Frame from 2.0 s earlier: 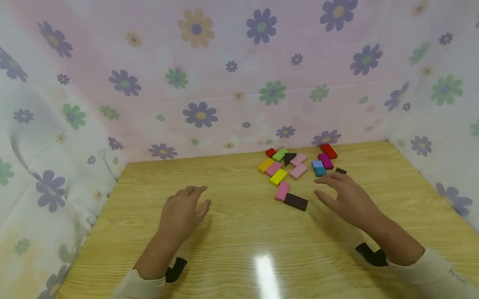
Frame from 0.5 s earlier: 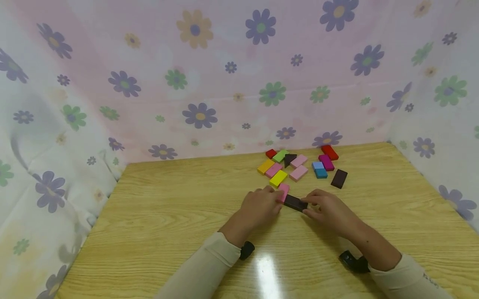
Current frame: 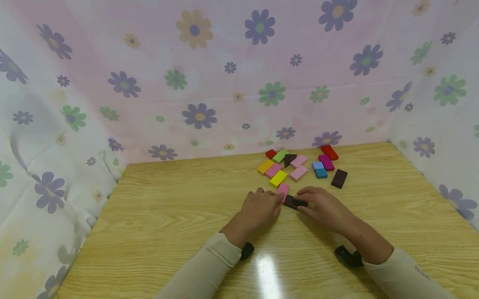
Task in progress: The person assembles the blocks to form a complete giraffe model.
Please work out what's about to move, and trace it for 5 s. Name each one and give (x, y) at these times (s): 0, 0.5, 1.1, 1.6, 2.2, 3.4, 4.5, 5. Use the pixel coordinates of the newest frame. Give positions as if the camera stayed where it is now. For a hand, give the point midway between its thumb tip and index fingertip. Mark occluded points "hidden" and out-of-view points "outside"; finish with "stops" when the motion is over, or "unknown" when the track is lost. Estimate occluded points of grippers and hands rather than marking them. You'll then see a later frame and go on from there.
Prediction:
pink rectangular block: (283, 192) (281, 197) (267, 216) (240, 237) (237, 239) (234, 238) stops
dark brown rectangular block: (296, 203) (295, 203) (295, 203) (295, 203) (295, 202) (272, 212) (235, 222) (234, 224)
left hand: (288, 202) (283, 211) (264, 222) (240, 240) (234, 242) (231, 241) stops
right hand: (302, 206) (302, 208) (303, 208) (302, 208) (303, 207) (281, 216) (243, 226) (241, 233)

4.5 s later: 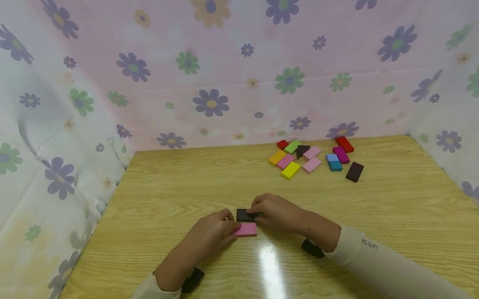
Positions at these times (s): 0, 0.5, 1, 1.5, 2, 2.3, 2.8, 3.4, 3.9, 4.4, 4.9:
pink rectangular block: (245, 229) (246, 229) (247, 230) (251, 238) (252, 242) stops
dark brown rectangular block: (247, 215) (246, 217) (245, 219) (249, 226) (251, 229) stops
light pink rectangular block: (311, 164) (311, 164) (311, 164) (311, 164) (311, 164) (311, 164) (311, 164) (311, 164) (308, 167) (308, 175) (304, 193)
left hand: (243, 233) (242, 233) (244, 232) (248, 238) (250, 240) (250, 241) (252, 246) stops
right hand: (256, 220) (253, 226) (255, 230) (260, 237) (259, 239) (259, 239) (261, 236) (307, 181) (313, 171) (314, 179) (309, 197)

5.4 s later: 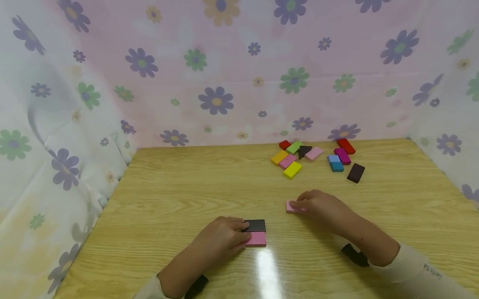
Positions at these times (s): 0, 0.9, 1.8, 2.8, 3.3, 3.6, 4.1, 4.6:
light pink rectangular block: (295, 207) (277, 224) stops
yellow rectangular block: (293, 169) (293, 169) (293, 169) (293, 169) (288, 174) (290, 175) (294, 184) (297, 195)
right hand: (302, 211) (282, 228) (282, 229) (296, 180) (296, 178) (296, 179) (301, 187) (303, 199)

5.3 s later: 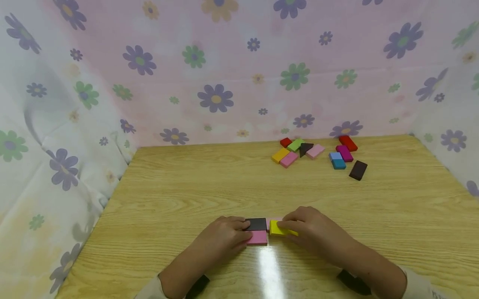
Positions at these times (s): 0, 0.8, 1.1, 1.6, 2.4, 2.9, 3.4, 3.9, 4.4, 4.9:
right hand: (288, 235) (285, 242) (285, 243) (286, 243) (285, 242) (284, 243) (311, 195) (351, 173) (360, 171) (352, 175)

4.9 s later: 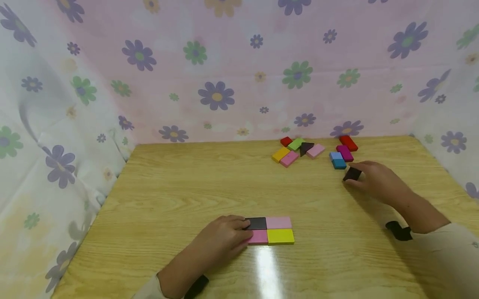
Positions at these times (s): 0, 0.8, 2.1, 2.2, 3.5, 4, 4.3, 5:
dark brown rectangular block: (352, 174) (279, 259) (289, 264) (290, 263) (293, 259) stops
right hand: (353, 175) (276, 265) (291, 273) (290, 272) (294, 268) (307, 199) (305, 178) (294, 163)

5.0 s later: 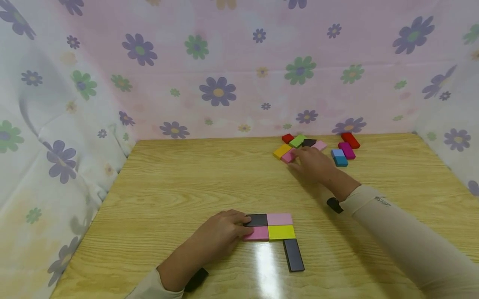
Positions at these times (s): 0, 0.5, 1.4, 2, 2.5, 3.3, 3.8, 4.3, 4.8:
pink rectangular block: (290, 156) (290, 157) (289, 177) (267, 241) (256, 265) (252, 256) stops
right hand: (296, 160) (295, 166) (295, 183) (272, 249) (262, 271) (258, 263) (268, 248) (316, 185) (344, 165)

